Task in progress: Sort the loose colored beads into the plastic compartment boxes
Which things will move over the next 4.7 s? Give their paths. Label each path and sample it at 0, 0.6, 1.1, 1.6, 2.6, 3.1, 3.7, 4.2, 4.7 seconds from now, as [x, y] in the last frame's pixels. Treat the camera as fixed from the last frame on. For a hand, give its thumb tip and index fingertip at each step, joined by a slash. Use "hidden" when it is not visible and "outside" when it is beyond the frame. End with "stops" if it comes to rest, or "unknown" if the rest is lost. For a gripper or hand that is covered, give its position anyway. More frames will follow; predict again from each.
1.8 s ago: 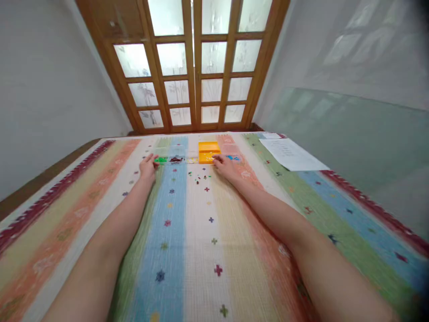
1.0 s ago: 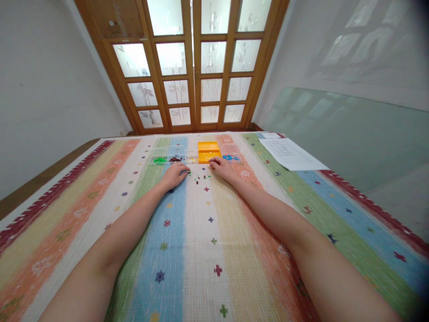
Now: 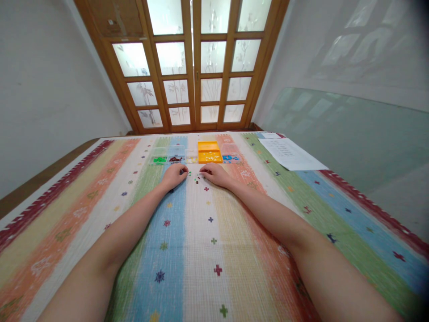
green bead: [190, 172] [190, 172] [190, 172] [190, 172] [190, 172] [190, 172] [189, 171] [172, 159] [153, 159]
left hand: [186, 174]/[188, 173] [181, 166]/[183, 166] [170, 161]/[172, 157] [173, 163]/[176, 158] [181, 167]/[185, 165] [189, 174]/[191, 174] [188, 173]/[190, 175] [170, 160]/[172, 159] [149, 160]/[152, 157]
right hand: [203, 174]/[199, 174] [203, 173]/[200, 173] [203, 173]/[200, 174] [194, 181]/[188, 179] [211, 160]/[207, 155] [208, 164]/[205, 162] stops

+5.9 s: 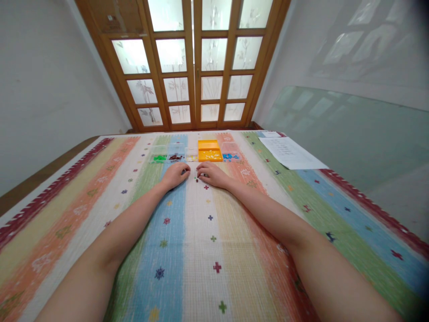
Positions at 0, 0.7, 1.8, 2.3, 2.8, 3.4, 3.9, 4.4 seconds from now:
dark red bead: hidden hidden [196, 173] [184, 161] [174, 156] hidden hidden hidden
left hand: [189, 172]/[190, 173] [153, 157]/[154, 155] [196, 173]/[197, 173] [183, 164]/[184, 163] [174, 157]/[173, 158] [196, 179]/[198, 178] [198, 180]/[201, 181] unknown
right hand: [200, 177]/[197, 178] [199, 177]/[199, 177] [200, 171]/[200, 173] [201, 171]/[200, 173] [202, 171]/[201, 172] [206, 166]/[205, 168] [206, 166]/[205, 169] [205, 173]/[206, 174]

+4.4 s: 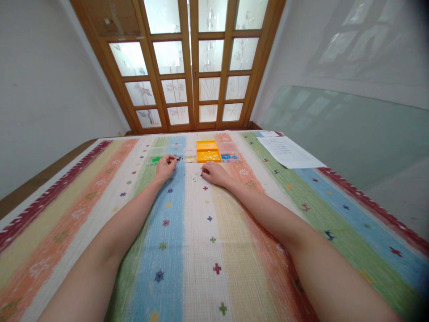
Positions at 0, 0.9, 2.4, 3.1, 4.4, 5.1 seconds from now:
right hand: [204, 173]/[205, 175] [196, 182]/[195, 183] [212, 159]/[210, 154] [211, 162]/[207, 163] [212, 164]/[211, 164] [218, 157]/[218, 157]

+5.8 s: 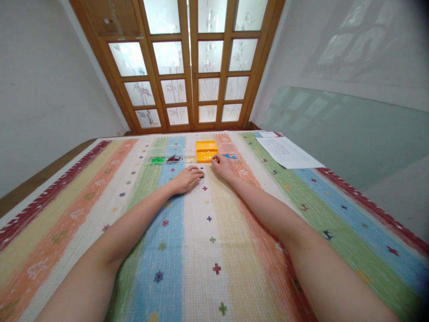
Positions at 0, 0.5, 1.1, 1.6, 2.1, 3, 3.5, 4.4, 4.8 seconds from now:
left hand: [201, 180]/[207, 179] [200, 178]/[206, 177] [148, 155]/[153, 155] [187, 171]/[188, 171] [191, 177]/[192, 178] [157, 158]/[159, 155] [175, 163]/[179, 161] [195, 178]/[203, 177] [195, 177]/[202, 177]
right hand: [214, 160]/[212, 161] [213, 160]/[212, 162] [212, 161]/[210, 163] [210, 163]/[208, 165] [207, 166]/[206, 169] stops

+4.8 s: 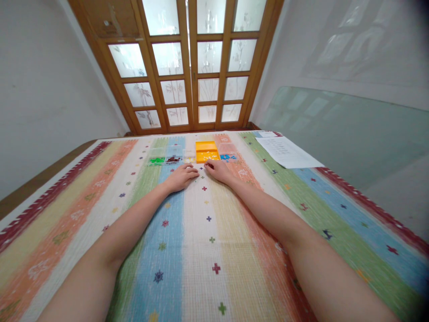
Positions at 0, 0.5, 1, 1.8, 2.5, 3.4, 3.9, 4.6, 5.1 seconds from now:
left hand: [195, 177]/[202, 177] [194, 176]/[200, 175] [192, 176]/[199, 177] [194, 178]/[200, 176] [191, 176]/[196, 177] [174, 164]/[179, 159] [194, 180]/[195, 180] [196, 179]/[197, 181] [174, 161]/[175, 162]

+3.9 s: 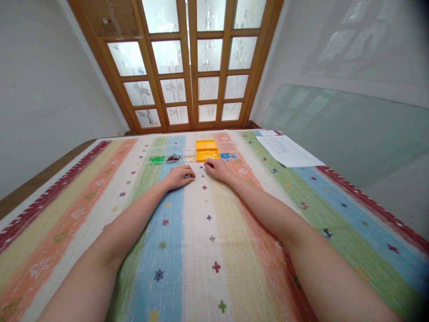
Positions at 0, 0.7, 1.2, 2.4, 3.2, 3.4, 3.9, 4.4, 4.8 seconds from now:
left hand: [194, 179]/[195, 179] [196, 178]/[197, 180] [174, 160]/[175, 161] [148, 159]/[148, 159] [150, 159]/[151, 158] [152, 160]/[153, 159] [154, 159]/[154, 159] [178, 158]/[181, 154] [183, 164]/[187, 160]
right hand: [206, 166]/[205, 168] [207, 166]/[205, 168] [207, 166]/[205, 168] [207, 166]/[205, 168] [207, 165]/[205, 168] [208, 164]/[206, 166] [223, 149]/[223, 140] [222, 156]/[222, 156] [222, 159]/[221, 156]

